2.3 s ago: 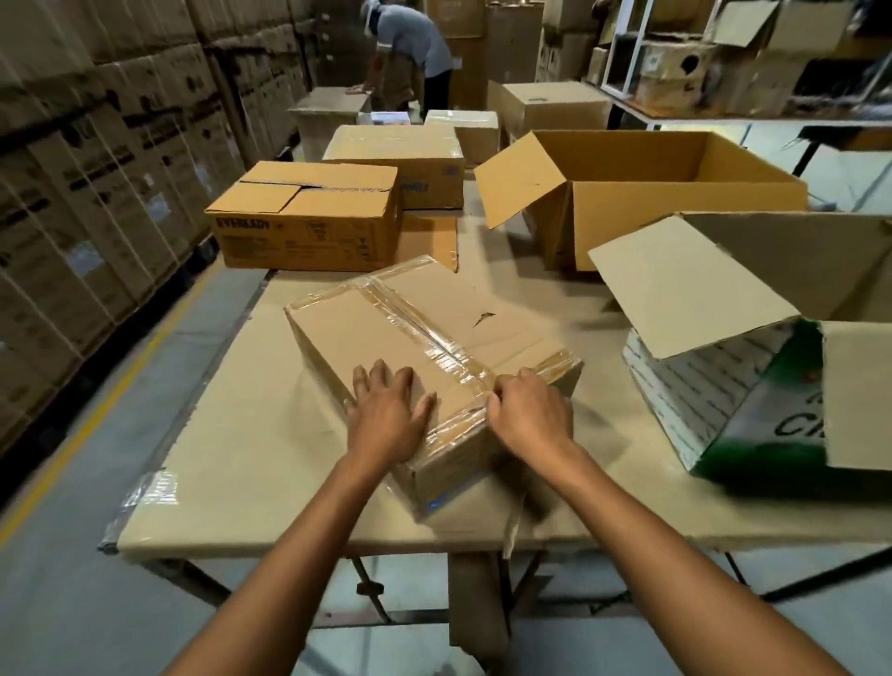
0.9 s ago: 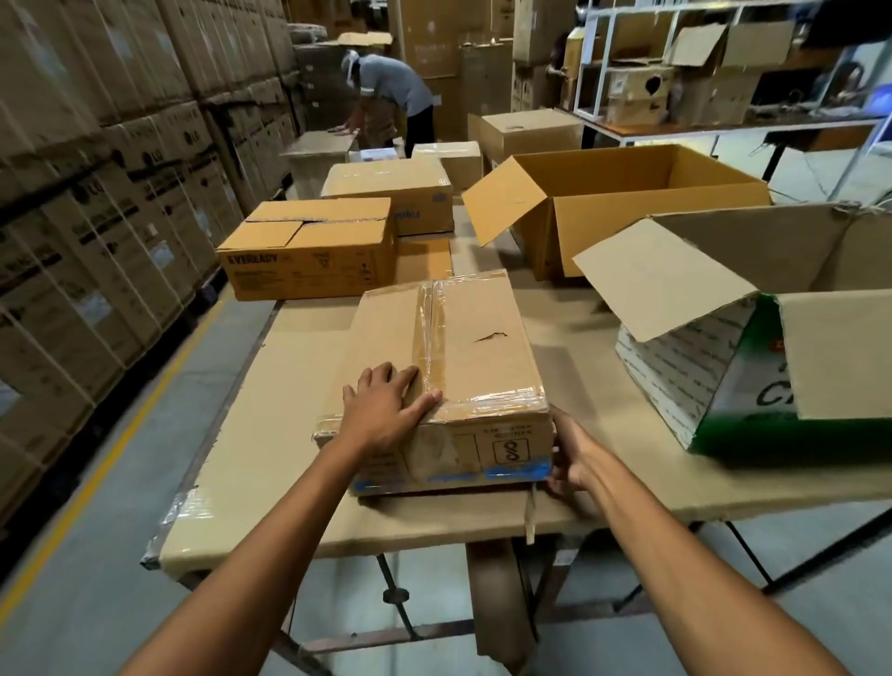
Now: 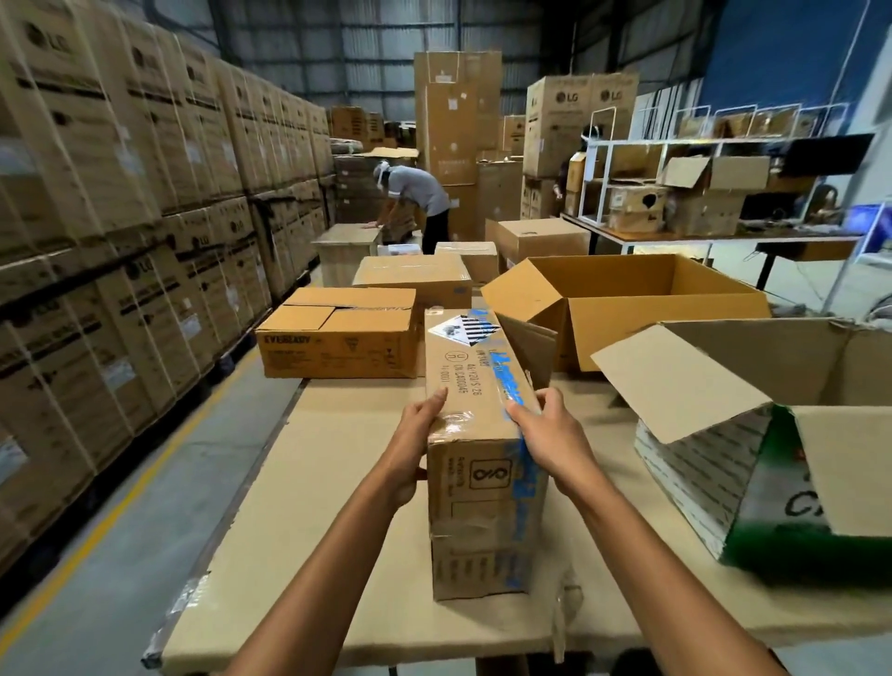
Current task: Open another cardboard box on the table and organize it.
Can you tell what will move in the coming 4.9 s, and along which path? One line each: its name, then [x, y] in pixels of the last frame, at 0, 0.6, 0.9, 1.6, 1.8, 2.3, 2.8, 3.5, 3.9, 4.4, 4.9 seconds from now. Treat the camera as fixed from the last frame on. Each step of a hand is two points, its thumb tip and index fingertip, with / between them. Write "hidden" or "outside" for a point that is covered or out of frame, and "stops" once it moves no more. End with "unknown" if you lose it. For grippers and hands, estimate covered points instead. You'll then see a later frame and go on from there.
brown cardboard box with blue tape: [482, 449] [496, 454] [474, 474] [462, 486] [466, 491] [468, 506] [467, 496] [455, 473] [456, 476] [456, 481] [431, 478]
left hand: [445, 384]/[451, 400] [410, 449]/[435, 444] [380, 478]/[392, 495] [358, 440]/[372, 448] [336, 423]/[367, 441] [431, 524]/[422, 494] [427, 445]/[417, 428] [423, 376]/[413, 369] [434, 381]/[422, 372] [463, 437]/[462, 418] [338, 423]/[332, 413]
right hand: [511, 396]/[528, 398] [491, 402]/[491, 388] [469, 450]/[483, 422] [451, 448]/[463, 430] [470, 397]/[486, 428] [473, 549]/[489, 506] [495, 457]/[505, 426] [487, 375]/[493, 369] [488, 380]/[497, 370] [477, 431]/[493, 415] [467, 463]/[489, 438]

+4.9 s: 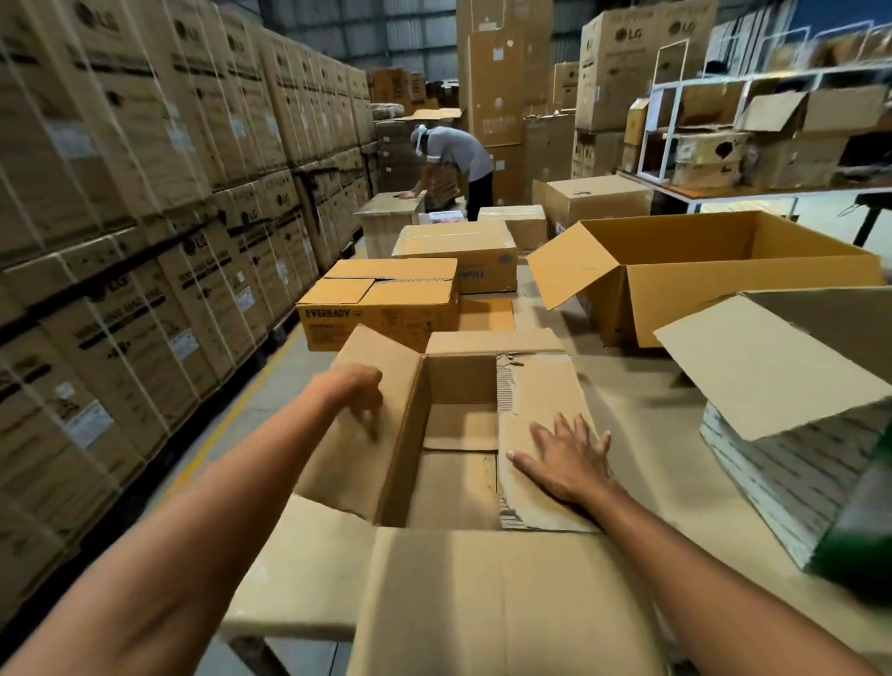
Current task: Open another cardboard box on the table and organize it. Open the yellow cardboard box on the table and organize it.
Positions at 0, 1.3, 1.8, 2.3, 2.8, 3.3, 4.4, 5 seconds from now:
brown cardboard box with blue tape: [471, 460] [502, 461] [504, 465] [505, 461] [292, 263] stops
left hand: [373, 403]/[367, 392] [403, 466]/[392, 448] [401, 468]/[396, 447] [428, 507]/[412, 501] outside/[339, 638] outside [57, 463]/[57, 441] [198, 349]/[204, 334]
right hand: [509, 450]/[533, 422] [601, 461]/[654, 445] [607, 491]/[617, 477] [555, 523]/[576, 520] outside/[495, 618] outside [117, 454]/[160, 432] [223, 356]/[254, 347]

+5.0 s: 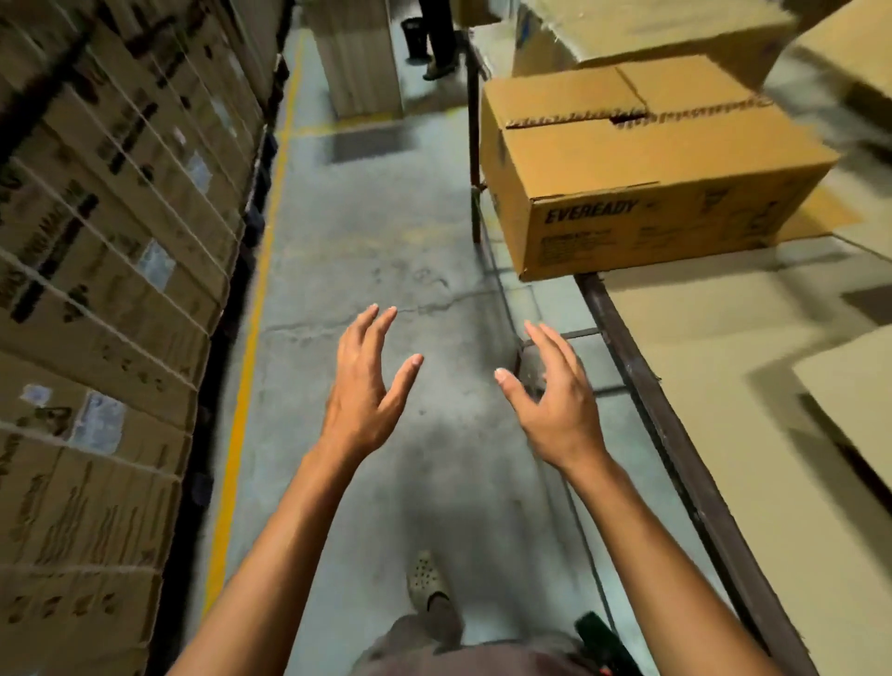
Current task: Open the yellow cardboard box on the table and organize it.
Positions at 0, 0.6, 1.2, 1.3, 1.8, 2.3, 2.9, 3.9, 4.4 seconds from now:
yellow Eveready cardboard box: [641, 164] [641, 164] [596, 160] [601, 166] [646, 180] [648, 173] [684, 105] [676, 95] [684, 125]
left hand: [416, 354]/[393, 312] [527, 106]/[526, 73] [550, 87]/[542, 82] [557, 89]/[550, 86] [593, 116]/[612, 109] [592, 130]/[631, 135] outside/[679, 21] outside [606, 42]/[606, 86]
right hand: [501, 368]/[527, 325] [573, 141]/[614, 106] [626, 151]/[670, 146] [655, 163]/[705, 168] [694, 253]/[671, 248] [623, 283]/[617, 278] [772, 54]/[754, 69] outside [634, 86]/[692, 88]

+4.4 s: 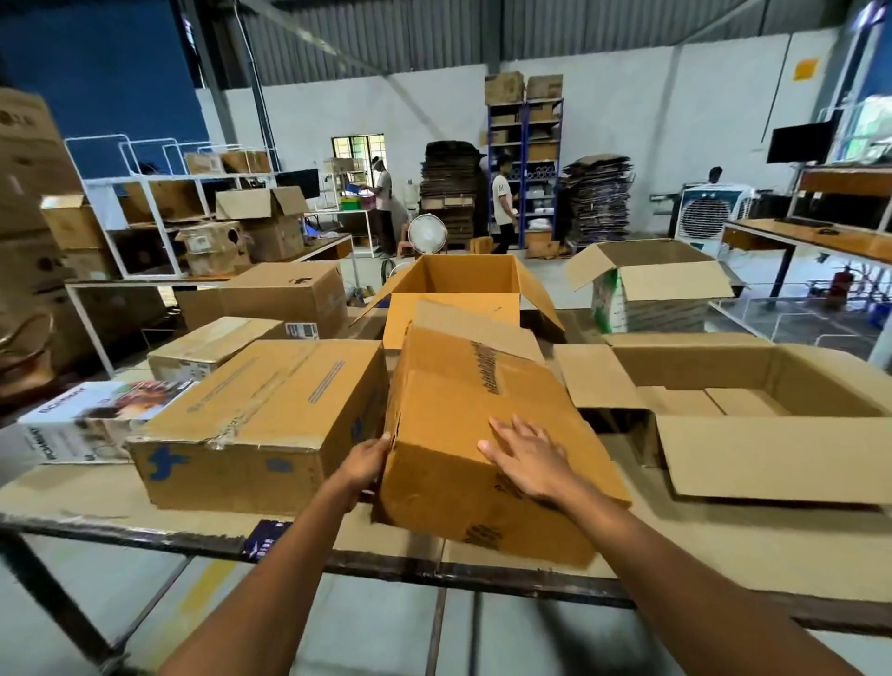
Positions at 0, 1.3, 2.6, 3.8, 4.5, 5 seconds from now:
yellow Eveready cardboard box: [488, 432] [511, 449] [503, 461] [525, 472] [466, 451] [470, 458]
left hand: [391, 425]/[395, 448] [461, 371]/[449, 387] [490, 403]/[467, 402] [447, 462]/[439, 450] [376, 443]/[370, 423] [511, 438]/[500, 415]
right hand: [482, 439]/[493, 414] [599, 369]/[594, 377] [525, 481]/[549, 464] [559, 503]/[597, 464] [497, 414]/[509, 414] [665, 400]/[670, 393]

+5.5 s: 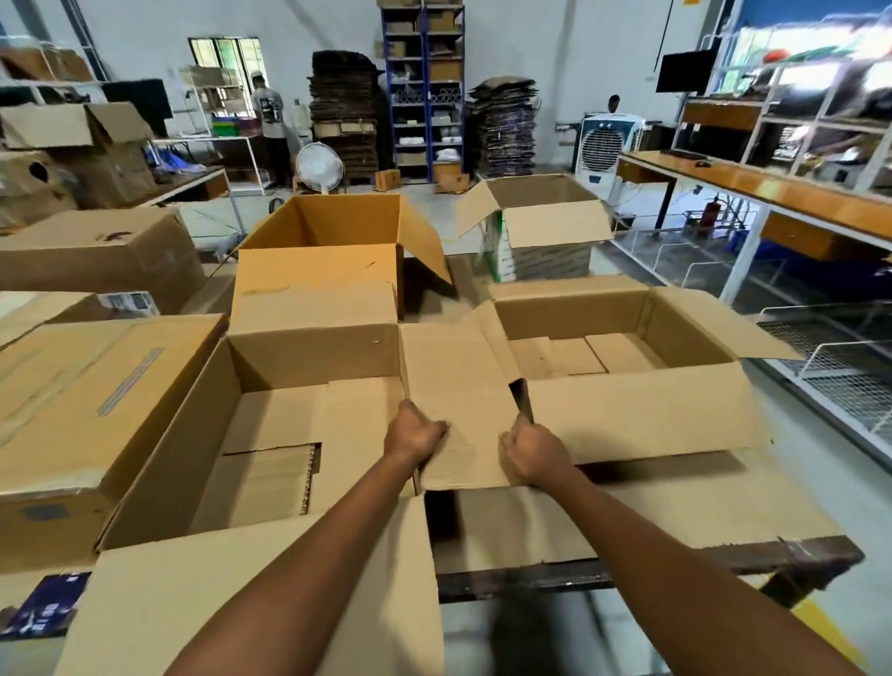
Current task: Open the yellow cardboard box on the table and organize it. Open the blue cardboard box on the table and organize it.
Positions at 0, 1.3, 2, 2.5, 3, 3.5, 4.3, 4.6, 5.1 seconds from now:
yellow Eveready cardboard box: [286, 453] [340, 445] [349, 458] [349, 448] stops
Flipkart cardboard box with blue logo: [84, 425] [84, 425] [84, 425] [84, 425] [84, 425] [84, 425] [47, 435] [11, 463] outside
left hand: [448, 421]/[420, 411] [357, 521]/[331, 537] [288, 584]/[278, 518] outside outside outside [17, 451]/[51, 423] outside/[13, 455] outside
right hand: [505, 430]/[520, 430] [389, 537]/[425, 490] [367, 580]/[401, 507] outside outside outside [66, 455]/[140, 444] [18, 490]/[97, 481] outside

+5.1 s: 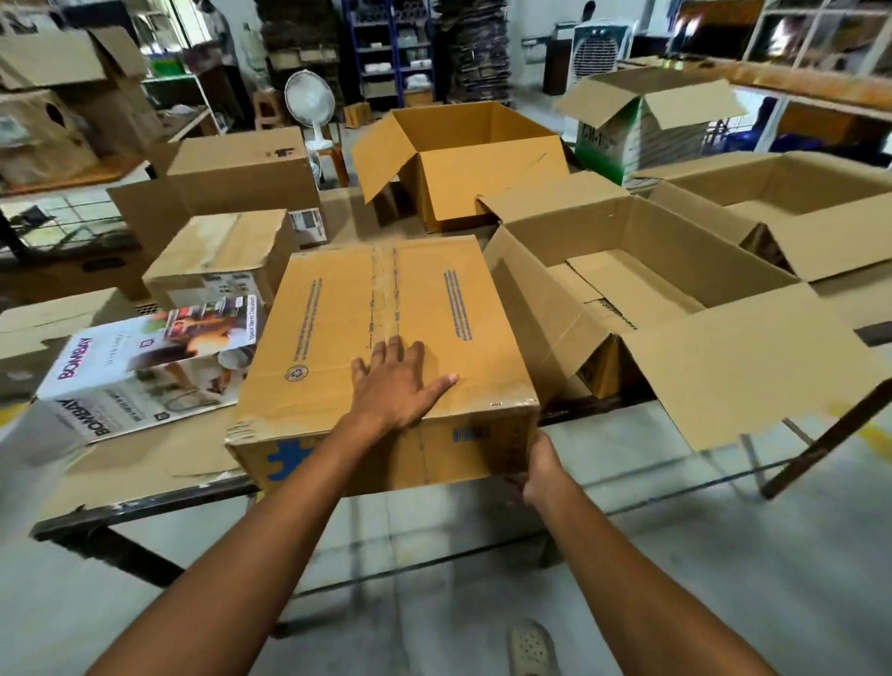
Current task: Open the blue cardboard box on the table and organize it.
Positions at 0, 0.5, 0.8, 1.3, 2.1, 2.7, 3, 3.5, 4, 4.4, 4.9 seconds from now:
Flipkart cardboard box with blue logo: [383, 360] [397, 329] [441, 284] [391, 305] [424, 328] [423, 339] [418, 338] [421, 341] [416, 353] [412, 355] [414, 341]
left hand: [453, 374]/[419, 342] [423, 277]/[399, 276] [385, 251]/[382, 250] [312, 202]/[330, 237] [294, 373]/[328, 378] [317, 351]/[303, 356] [327, 333]/[306, 310] [256, 232]/[287, 248] [399, 394]/[389, 376] [384, 388]/[382, 366] [381, 301]/[370, 298]
right hand: [522, 419]/[503, 438] [547, 321]/[518, 331] [529, 215]/[524, 227] [424, 209]/[430, 210] [368, 320]/[385, 293] [375, 358]/[391, 338] [446, 308]/[477, 277] [545, 207]/[535, 215] [539, 330]/[535, 344] [500, 351]/[506, 341] [431, 294]/[424, 285]

